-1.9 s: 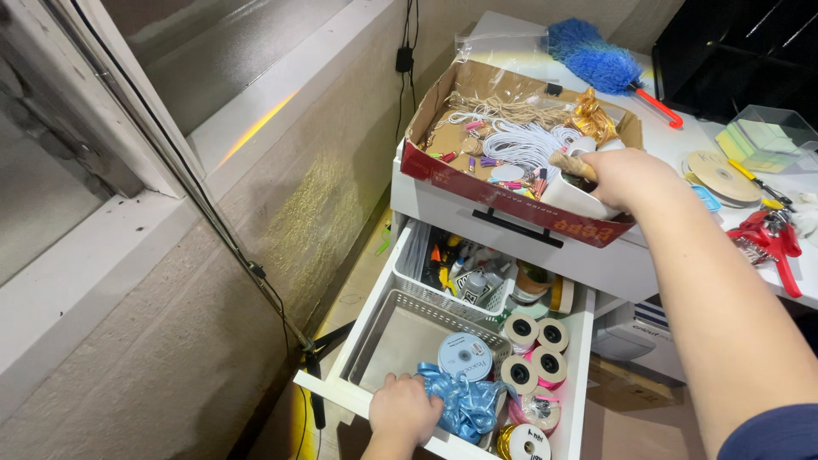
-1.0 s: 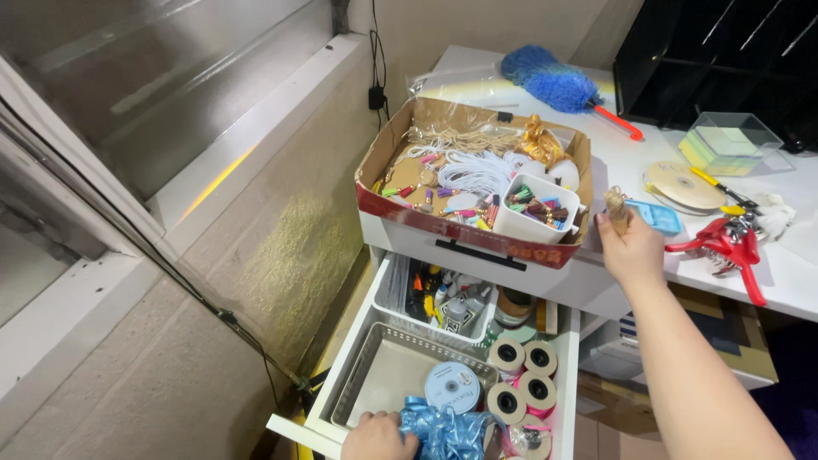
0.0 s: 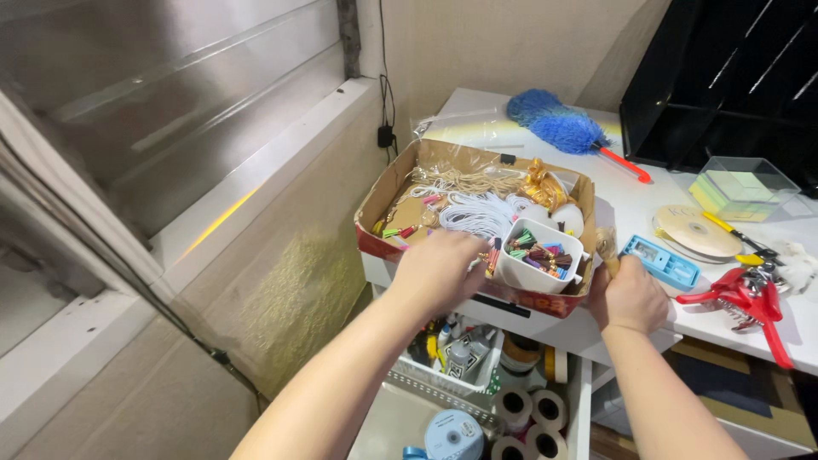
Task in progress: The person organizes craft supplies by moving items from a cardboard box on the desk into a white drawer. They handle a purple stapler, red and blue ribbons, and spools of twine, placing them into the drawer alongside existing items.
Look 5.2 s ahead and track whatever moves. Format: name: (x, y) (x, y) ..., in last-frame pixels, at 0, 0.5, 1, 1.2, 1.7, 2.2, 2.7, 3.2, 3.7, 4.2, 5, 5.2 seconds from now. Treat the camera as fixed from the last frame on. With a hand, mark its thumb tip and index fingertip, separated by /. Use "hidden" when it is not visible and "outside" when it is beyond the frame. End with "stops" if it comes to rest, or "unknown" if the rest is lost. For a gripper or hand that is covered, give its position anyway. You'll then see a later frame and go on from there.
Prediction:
gold ribbon bundle: (543, 187) (543, 187) (543, 187) (563, 197) (546, 161) (438, 289) (432, 444) (467, 441) (475, 455) (461, 445) (449, 430) (449, 430)
left hand: (483, 275)/(486, 256) (493, 218)/(498, 220) (504, 192)/(498, 184) (563, 187)/(555, 175) (542, 169)/(545, 160) (392, 298)/(409, 264) outside/(439, 449) outside/(476, 457) outside outside outside outside/(436, 434)

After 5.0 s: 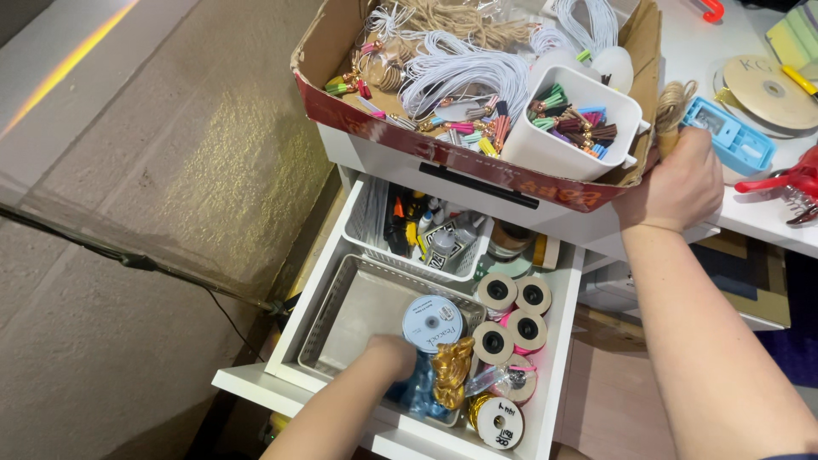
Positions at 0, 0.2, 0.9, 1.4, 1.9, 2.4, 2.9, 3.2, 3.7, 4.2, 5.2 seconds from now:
white drawer: (426, 317) (426, 317) (426, 317) (426, 317) (426, 317) (435, 286) (453, 255) (452, 260) (460, 257) (460, 259) (457, 245)
blue ribbon bundle: (419, 387) (417, 385) (403, 386) (424, 279) stops
left hand: (404, 373)/(405, 370) (421, 354)/(417, 326) (419, 396)/(409, 368) (448, 409)/(434, 363) (444, 451)/(434, 409) (462, 389)/(451, 353) (483, 320)/(458, 327) (483, 324)/(458, 327) (487, 323)/(454, 335) (490, 325)/(459, 331) (489, 305)/(464, 313)
right hand: (647, 140)/(671, 161) (645, 138)/(672, 160) (641, 130)/(675, 157) (644, 143)/(669, 158) (632, 139)/(668, 155) (640, 130)/(671, 155) (642, 140)/(671, 159) (638, 138)/(671, 162) (645, 150)/(668, 162) (650, 160)/(671, 161) (648, 143)/(674, 156)

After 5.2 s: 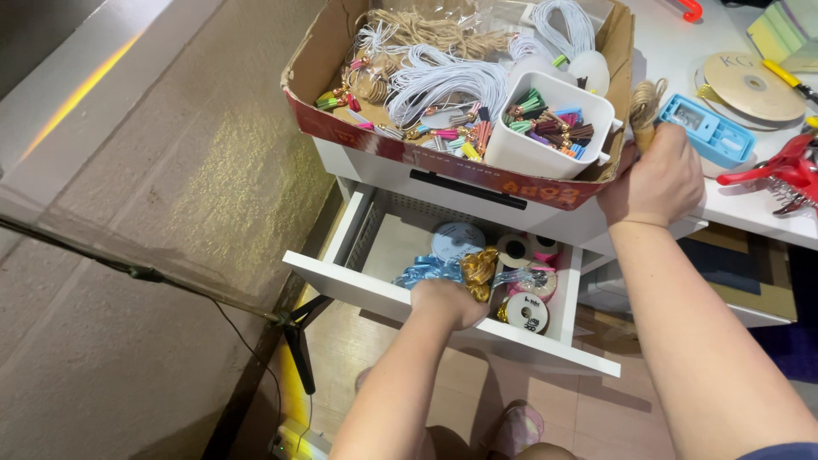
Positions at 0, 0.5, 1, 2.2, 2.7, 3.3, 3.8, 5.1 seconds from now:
tan twine bundle: (645, 112) (639, 134) (630, 124) hidden (677, 119) outside (678, 125) (663, 226)
large white cord bundle: (447, 84) (447, 84) (447, 84) (483, 9) outside (538, 99) (507, 188) (487, 256)
white drawer: (454, 252) (444, 260) (429, 272) (421, 290) stops
left hand: (484, 309)/(461, 319) (460, 345)/(469, 340) (470, 324)/(468, 320) outside outside (455, 104)/(497, 91) (429, 167)/(473, 153) (333, 212)/(372, 156)
right hand: (630, 144)/(656, 156) (638, 156)/(645, 169) (638, 145)/(636, 156) (652, 144)/(642, 162) (654, 153)/(655, 170) (801, 82)/outside (632, 240)/(612, 129) (654, 338)/(607, 305)

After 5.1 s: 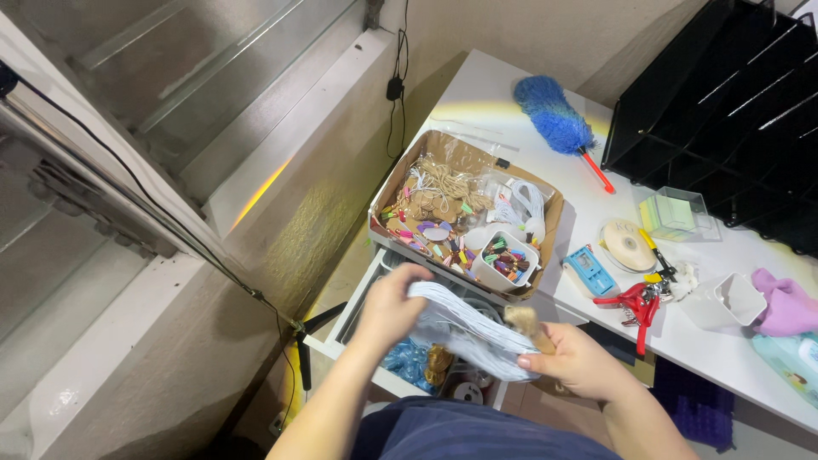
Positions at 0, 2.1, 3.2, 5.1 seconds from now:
tan twine bundle: (533, 332) (674, 348) (543, 301) hidden
large white cord bundle: (470, 330) (593, 358) (512, 314) hidden
small white cord coil: (527, 204) (544, 175) hidden hidden
loose white cord piece: (414, 181) (414, 181) (414, 181) (422, 164)
left hand: (417, 306)/(433, 284) (545, 170)/(546, 166) (504, 319)/(507, 310) (430, 184)/(425, 185)
right hand: (520, 371)/(511, 357) (650, 376)/(633, 346) (519, 314)/(517, 273) unknown

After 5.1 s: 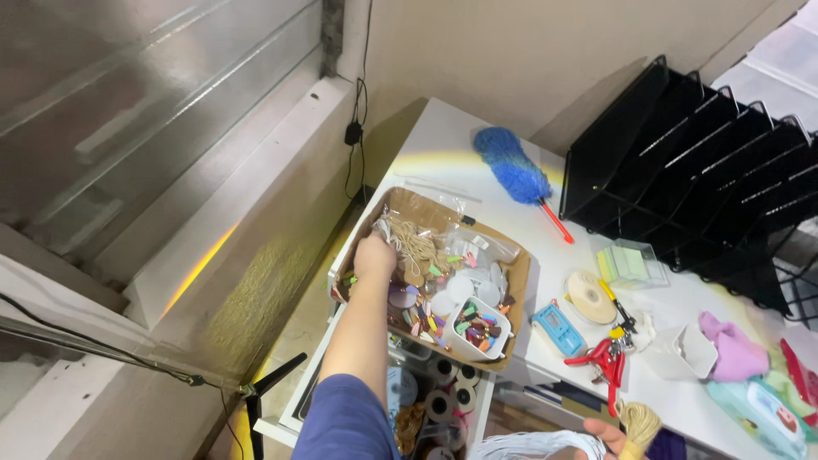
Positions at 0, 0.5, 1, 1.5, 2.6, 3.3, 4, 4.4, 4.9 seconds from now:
tan twine bundle: hidden (573, 433) (569, 409) (553, 414) outside (604, 413) outside (517, 445) (483, 436)
large white cord bundle: hidden (483, 452) (517, 421) (493, 443) outside (504, 427) (444, 418) (406, 414) (462, 457)
loose white cord piece: (385, 230) (406, 269) (448, 415) (462, 409) (417, 292) stops
left hand: (393, 250)/(388, 249) (404, 255)/(406, 246) (450, 397)/(457, 391) (477, 422)/(472, 427) (524, 409)/(572, 442) outside (407, 372)/(438, 383) (412, 390)/(401, 390) outside/(445, 395)

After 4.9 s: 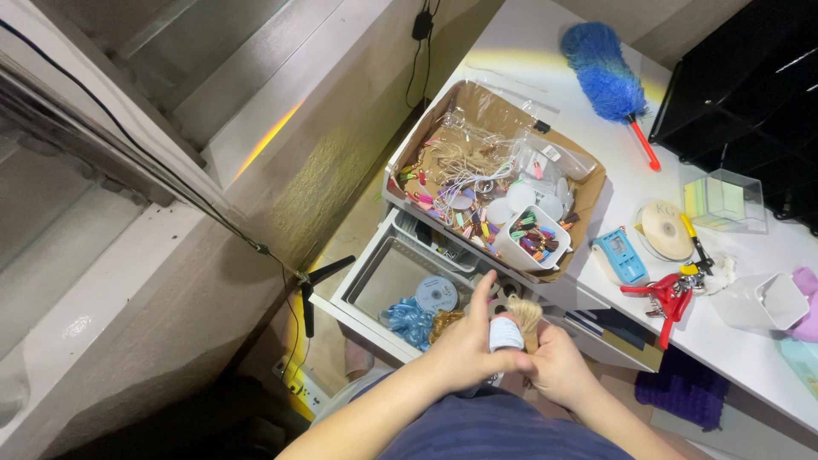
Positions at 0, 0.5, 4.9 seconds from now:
tan twine bundle: (527, 327) (547, 324) hidden
large white cord bundle: (505, 337) (507, 331) (405, 298)
left hand: (533, 371)/(496, 280) (503, 375)/(512, 357) (450, 153)/(449, 155)
right hand: (499, 365)/(498, 331) (518, 349)/(514, 324) unknown

